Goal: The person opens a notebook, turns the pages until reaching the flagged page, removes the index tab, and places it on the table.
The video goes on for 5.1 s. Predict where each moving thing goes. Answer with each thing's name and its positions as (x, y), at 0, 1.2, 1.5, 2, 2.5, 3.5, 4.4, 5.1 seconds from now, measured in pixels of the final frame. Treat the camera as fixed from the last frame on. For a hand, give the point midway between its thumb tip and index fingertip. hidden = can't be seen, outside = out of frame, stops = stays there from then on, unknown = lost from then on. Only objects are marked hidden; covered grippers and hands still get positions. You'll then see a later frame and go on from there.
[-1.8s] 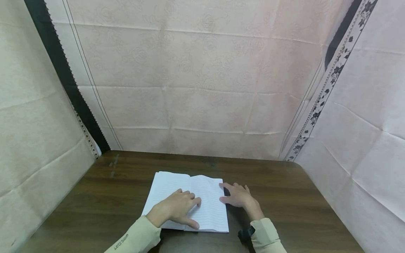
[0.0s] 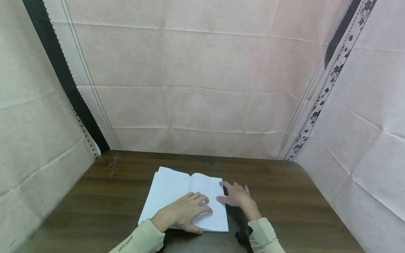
left hand: (206, 222) (208, 205) (207, 201) (201, 205) (196, 201) (180, 202) (169, 184) (160, 194)

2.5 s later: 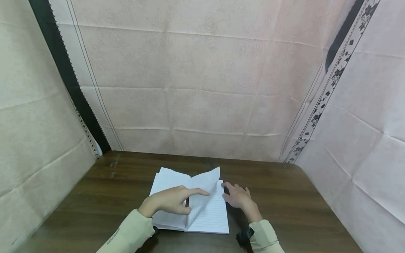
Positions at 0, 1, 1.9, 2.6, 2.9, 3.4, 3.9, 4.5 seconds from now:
left hand: (197, 202) (182, 202) (170, 185) (161, 194) (162, 200) (164, 205) stops

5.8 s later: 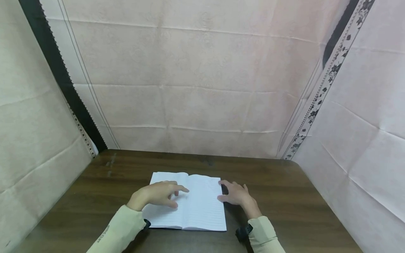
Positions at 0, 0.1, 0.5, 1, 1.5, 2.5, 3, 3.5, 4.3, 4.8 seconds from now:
left hand: (181, 200) (185, 203) (192, 209) (197, 217) (200, 219) (202, 219) (205, 218) (207, 213) (207, 209) (199, 202)

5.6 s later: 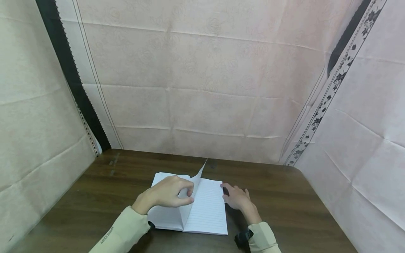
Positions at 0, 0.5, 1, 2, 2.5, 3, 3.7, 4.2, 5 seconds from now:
left hand: (188, 199) (184, 189) (178, 193) (167, 198) (164, 200) (160, 202) (161, 202) (170, 194) (182, 201)

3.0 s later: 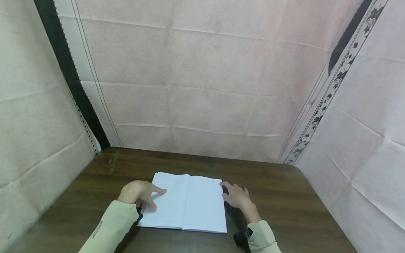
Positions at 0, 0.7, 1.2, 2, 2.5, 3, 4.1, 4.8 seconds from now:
left hand: (159, 201) (160, 200) (169, 193) (181, 200) (188, 210) (195, 216) (203, 221) (205, 220)

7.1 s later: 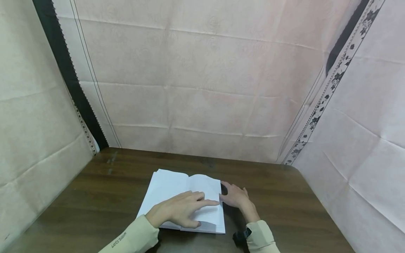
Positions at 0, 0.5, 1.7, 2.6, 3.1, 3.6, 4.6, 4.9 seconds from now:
left hand: (208, 214) (202, 203) (171, 194) (158, 204) (165, 203) (177, 209) (196, 223) (197, 225)

